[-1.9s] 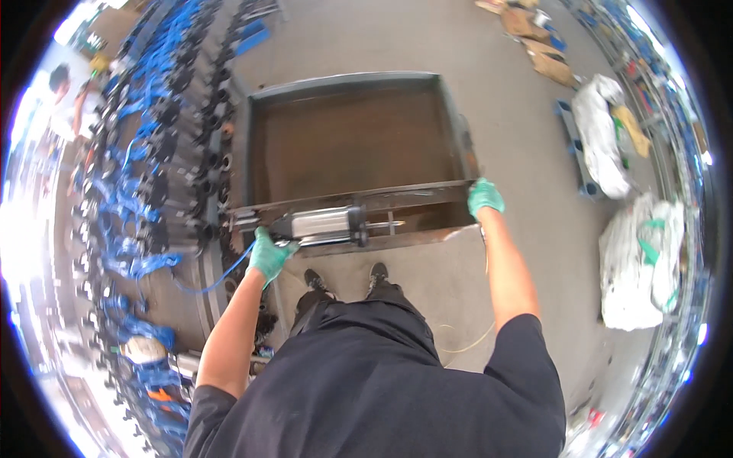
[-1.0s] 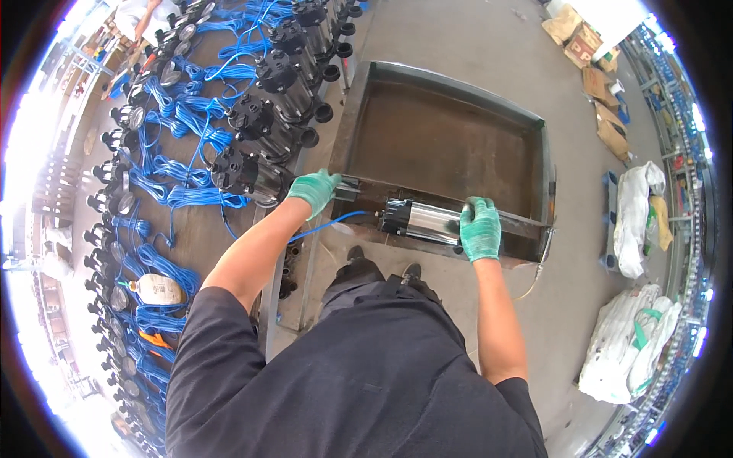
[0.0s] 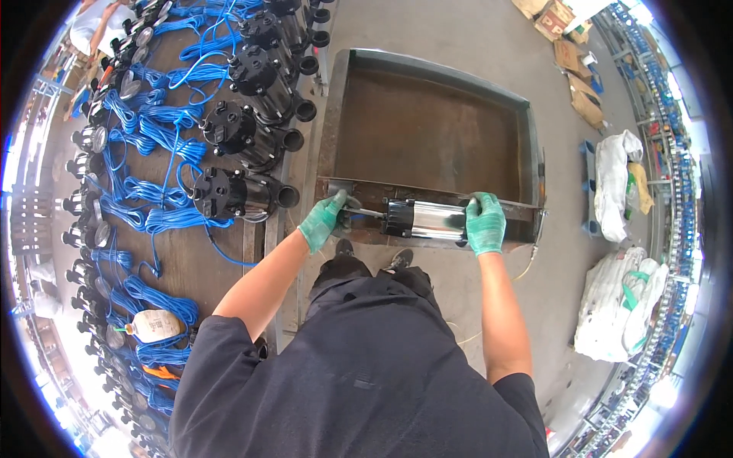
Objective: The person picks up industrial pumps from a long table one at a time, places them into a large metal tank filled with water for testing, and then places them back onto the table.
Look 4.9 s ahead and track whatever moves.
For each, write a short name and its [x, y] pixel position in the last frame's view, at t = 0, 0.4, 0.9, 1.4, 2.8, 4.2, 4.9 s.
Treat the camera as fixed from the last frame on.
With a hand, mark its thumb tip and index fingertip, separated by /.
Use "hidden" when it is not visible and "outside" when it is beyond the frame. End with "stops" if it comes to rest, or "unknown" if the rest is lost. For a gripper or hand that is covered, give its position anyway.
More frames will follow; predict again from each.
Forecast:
steel and black pump with blue cable: [436, 221] [438, 220] [438, 220] [437, 217] [423, 215] [419, 215] [404, 211]
left hand: [349, 197]/[356, 203] [355, 218]/[356, 201] [351, 206]/[359, 203] [348, 211]/[349, 202] [347, 219]/[349, 204] [344, 215]/[350, 206] [316, 223]/[303, 191]
right hand: [475, 200]/[475, 196] [476, 199]/[476, 195] [475, 200]/[475, 197] [475, 198]/[476, 194] [467, 199]/[468, 195] [464, 200]/[465, 197] [527, 228]/[534, 227]

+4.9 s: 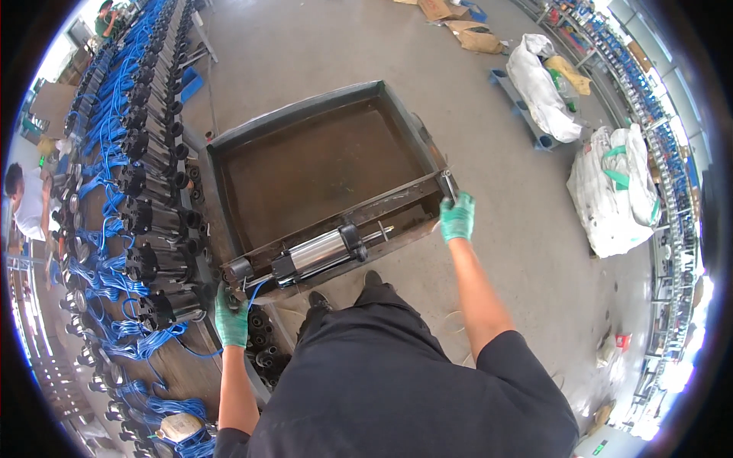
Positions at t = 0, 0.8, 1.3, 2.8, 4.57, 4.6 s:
steel and black pump with blue cable: [317, 252] [315, 254] [312, 254] [346, 251] [314, 255] [314, 255]
metal air chuck with yellow hose: [450, 190] [439, 196] [434, 188] [244, 310] [458, 194] [456, 191]
left hand: [249, 300]/[226, 280] [301, 295]/[290, 274] [310, 298]/[301, 276] [242, 275]/[250, 283] [242, 310]/[234, 305] [243, 313]/[233, 308]
right hand: [443, 199]/[452, 192] [429, 209]/[437, 216] [425, 202]/[421, 209] [338, 226]/[340, 222] [462, 212]/[465, 207] [461, 209]/[466, 205]

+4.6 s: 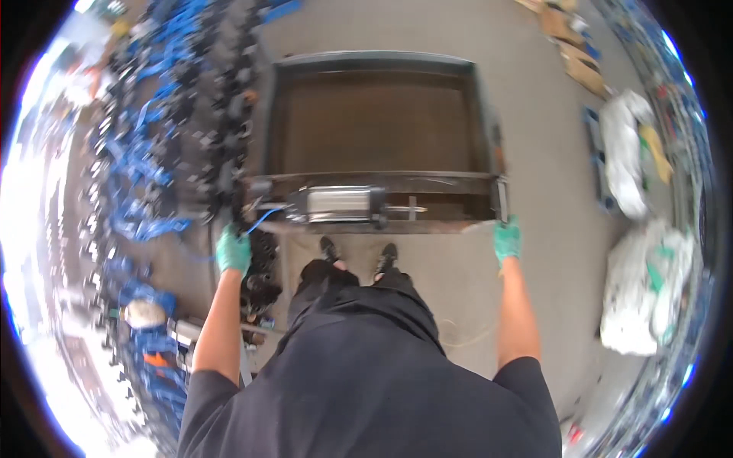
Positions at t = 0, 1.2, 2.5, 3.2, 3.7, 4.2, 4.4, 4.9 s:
steel and black pump with blue cable: [338, 204] [361, 212] [379, 198] [380, 200] [405, 137] [383, 146] [378, 147] [364, 146]
metal T-handle air valve fitting: [270, 206] [272, 234] [289, 200] [285, 198] [305, 136] [322, 145] [322, 148] [315, 147]
left hand: [246, 233]/[240, 225] [247, 266]/[247, 268] [200, 241]/[201, 229] [266, 258]/[260, 255] [303, 193]/[302, 179] [299, 161]/[299, 163] [300, 157]/[299, 162] [298, 161]/[295, 168]
right hand: [501, 223]/[507, 220] [381, 190]/[378, 184] [417, 190]/[410, 187] [423, 196]/[416, 192] [449, 127]/[447, 126] [406, 133]/[410, 126] [402, 139]/[404, 124] [397, 142]/[399, 128]

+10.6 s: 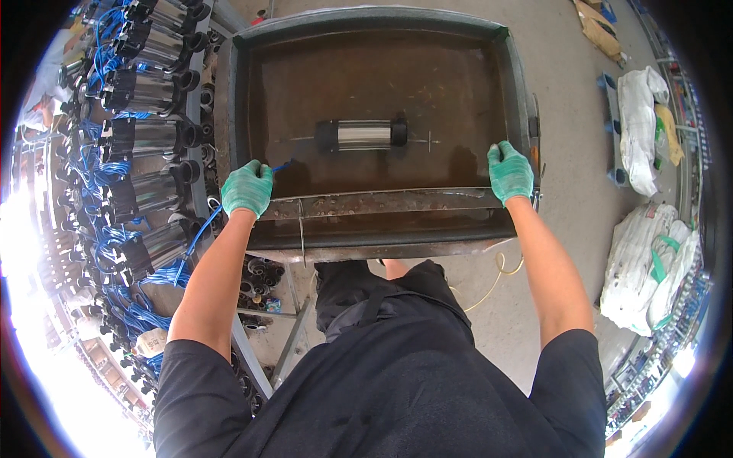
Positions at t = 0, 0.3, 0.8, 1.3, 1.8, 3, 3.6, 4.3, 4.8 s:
steel and black pump with blue cable: [363, 135] [363, 135] [363, 135] [363, 135] [363, 135] [372, 131] [374, 126] [348, 142] [346, 141]

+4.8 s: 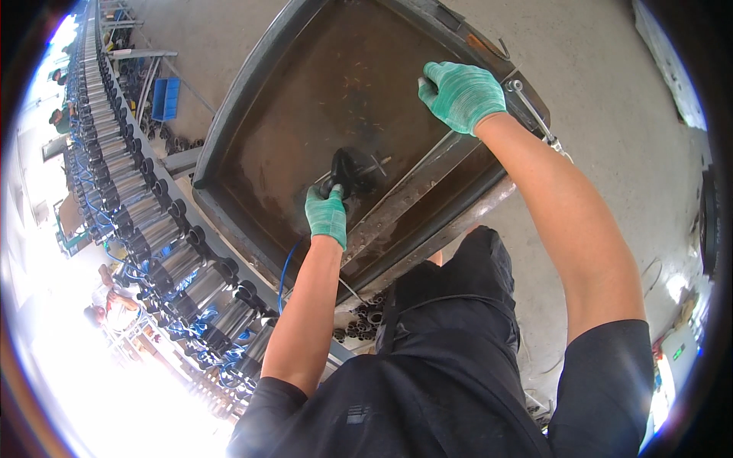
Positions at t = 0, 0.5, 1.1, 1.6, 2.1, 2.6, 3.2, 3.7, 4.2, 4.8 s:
steel and black pump with blue cable: [331, 181] [320, 188] [266, 290] [354, 283] [375, 244] [382, 238] [381, 254] stops
metal T-handle air valve fitting: hidden hidden [240, 303] [313, 317] [320, 300] [339, 271] [345, 271] stops
left hand: [338, 184]/[327, 181] [322, 189]/[315, 189] [282, 302]/[278, 321] [399, 275]/[382, 278] [353, 297]/[330, 288] [320, 302]/[317, 290] [335, 307]/[324, 293] [320, 299]/[321, 287] [327, 297]/[325, 288] [319, 297]/[324, 287]
right hand: [426, 79]/[437, 80] [425, 78]/[436, 78] [330, 250]/[338, 226] [418, 224]/[426, 224] [425, 196]/[440, 201] [453, 205]/[453, 189] [380, 236]/[371, 218] [386, 237]/[378, 221] stops

